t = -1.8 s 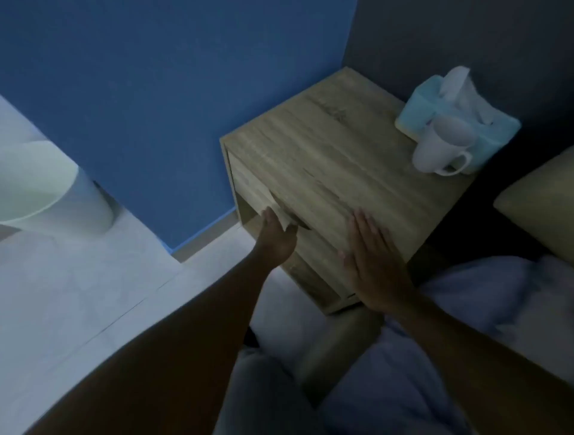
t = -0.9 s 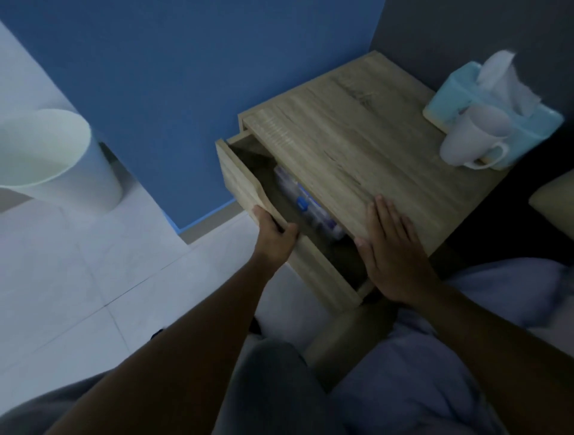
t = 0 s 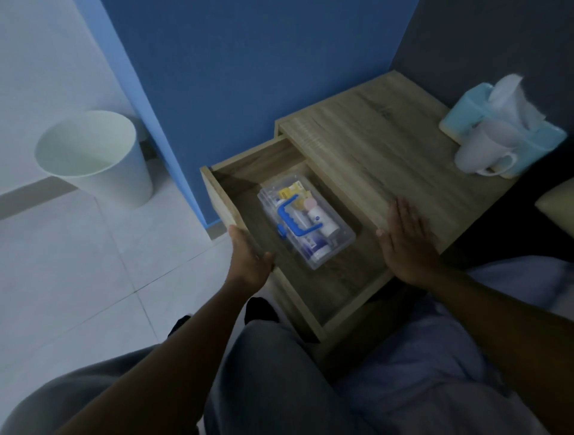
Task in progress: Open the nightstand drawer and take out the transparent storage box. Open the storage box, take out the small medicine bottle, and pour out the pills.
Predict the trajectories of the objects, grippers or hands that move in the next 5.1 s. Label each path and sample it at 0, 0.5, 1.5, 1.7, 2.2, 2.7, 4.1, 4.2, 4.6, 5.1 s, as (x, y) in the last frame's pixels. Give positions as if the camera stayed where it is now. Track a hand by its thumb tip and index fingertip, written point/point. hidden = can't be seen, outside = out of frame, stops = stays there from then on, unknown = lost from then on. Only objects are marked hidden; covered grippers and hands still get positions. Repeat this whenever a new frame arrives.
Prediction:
transparent storage box with blue handle: (305, 220) (307, 220) (301, 196) (311, 150) (341, 102) (339, 106) (341, 102) (341, 104) (339, 108) (338, 107)
left hand: (277, 251)/(241, 216) (281, 207)/(278, 186) (279, 177)/(263, 160) (286, 122)/(249, 98) (321, 69)/(302, 70) (309, 84)/(290, 86) (311, 130)/(314, 96) (312, 130)/(312, 96) (312, 137)/(311, 95) (307, 137)/(311, 96)
right hand: (382, 228)/(394, 203) (337, 246)/(342, 221) (321, 222)/(341, 195) (340, 172)/(362, 152) (373, 106)/(388, 107) (367, 106)/(389, 100) (422, 56)/(412, 48) (439, 53)/(428, 42) (409, 109)/(437, 79) (377, 72)/(366, 59)

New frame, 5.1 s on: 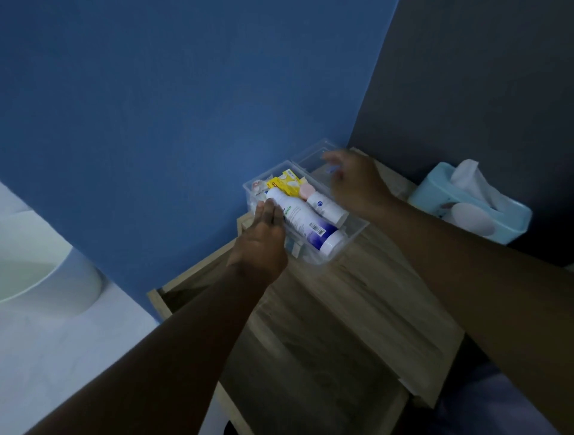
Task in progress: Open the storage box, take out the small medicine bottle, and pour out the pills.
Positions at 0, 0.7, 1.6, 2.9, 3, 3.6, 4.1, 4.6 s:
small clear medicine bottle: hidden hidden (370, 255) (403, 281) (409, 281) (416, 271) (389, 275) (388, 289)
round pink bottle cap: (307, 190) (303, 183) (428, 277) (454, 294) (460, 292) (494, 258) (449, 307) (423, 315)
left hand: (275, 243)/(274, 198) (271, 242)/(275, 198) (379, 259)/(393, 254) (406, 283)/(445, 287) (411, 281)/(456, 285) (422, 280)/(418, 253) (407, 279)/(398, 259) (396, 292)/(392, 278)
right hand: (341, 174)/(327, 159) (302, 187)/(301, 178) (407, 264)/(392, 238) (437, 285)/(428, 278) (445, 278)/(422, 273) (485, 263)/(469, 237) (443, 315)/(457, 322) (419, 328)/(428, 301)

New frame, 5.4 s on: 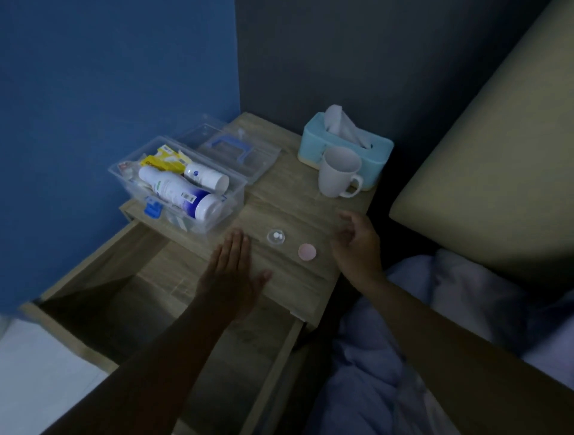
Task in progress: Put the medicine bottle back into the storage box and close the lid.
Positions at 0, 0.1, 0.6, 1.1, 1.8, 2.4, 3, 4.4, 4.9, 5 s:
transparent storage box with blue handle: (178, 186) (178, 186) (178, 186) (178, 186) (178, 186) (178, 186) (180, 186) (168, 181) (165, 181) (172, 180)
white mug: (339, 172) (339, 172) (336, 172) (322, 176) (307, 205) (299, 208) stops
left hand: (270, 269)/(245, 234) (271, 269)/(246, 235) (269, 268)/(243, 243) (269, 268)/(245, 237) (267, 270)/(245, 235) (199, 233)/(213, 202) (149, 238)/(140, 180) (140, 220)/(118, 160) (164, 219)/(133, 197) (169, 218)/(150, 204)
right hand: (336, 236)/(336, 214) (341, 217)/(342, 195) (321, 173)/(356, 151) (306, 184)/(334, 155) (293, 220)/(319, 184) (286, 169)/(303, 143) (242, 142)/(261, 155) (184, 206)/(182, 183) stops

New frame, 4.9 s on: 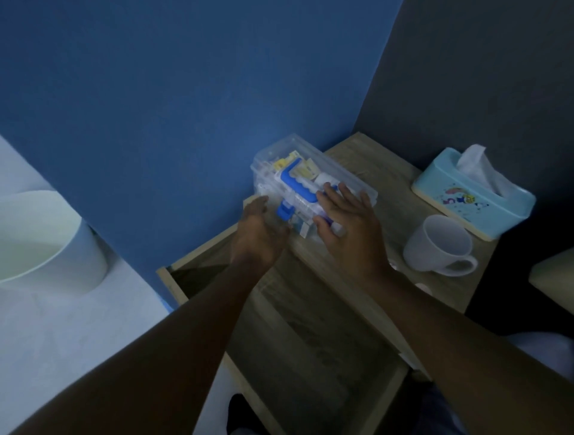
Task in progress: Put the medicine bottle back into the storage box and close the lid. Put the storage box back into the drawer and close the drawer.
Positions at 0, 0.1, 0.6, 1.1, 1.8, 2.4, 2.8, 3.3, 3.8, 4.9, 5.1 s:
wooden nightstand drawer: (291, 327) (291, 327) (291, 327) (291, 327) (291, 327) (291, 327) (291, 327) (291, 327) (291, 327) (286, 328) (299, 314)
transparent storage box with blue handle: (311, 188) (312, 188) (312, 187) (312, 187) (314, 191) (299, 252) (282, 315) (281, 322) (281, 328) (307, 306) (307, 306)
left hand: (293, 223)/(268, 195) (297, 223)/(278, 204) (288, 202)/(280, 194) (283, 216)/(281, 195) (275, 150)/(257, 162) (252, 191)/(235, 221) (247, 261)/(224, 283) (249, 283)/(243, 292) (248, 303)/(234, 270) (262, 327)/(225, 299) (282, 308)/(246, 284)
right hand: (322, 214)/(321, 192) (321, 214)/(322, 193) (321, 213)/(320, 192) (320, 214)/(320, 191) (359, 191)/(356, 199) (358, 267)/(358, 268) (333, 334)/(335, 327) (317, 335)/(325, 332) (325, 350)/(331, 329) (388, 344)/(374, 308) (389, 340)/(373, 306)

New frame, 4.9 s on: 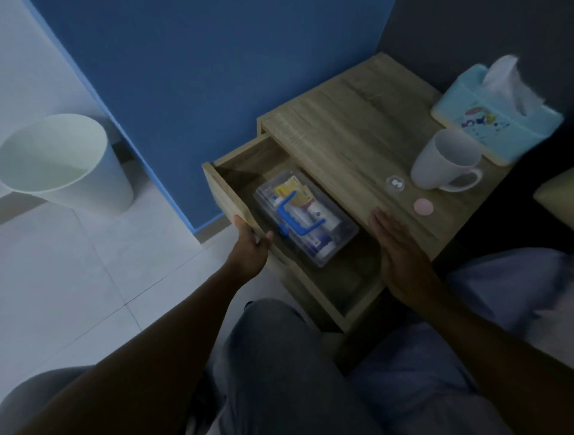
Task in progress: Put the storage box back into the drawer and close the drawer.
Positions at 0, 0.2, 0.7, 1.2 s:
wooden nightstand drawer: (292, 231) (303, 223) (316, 208) (321, 207)
left hand: (272, 230)/(239, 208) (290, 217)/(257, 197) (326, 189)/(292, 175) (325, 203)/(304, 173)

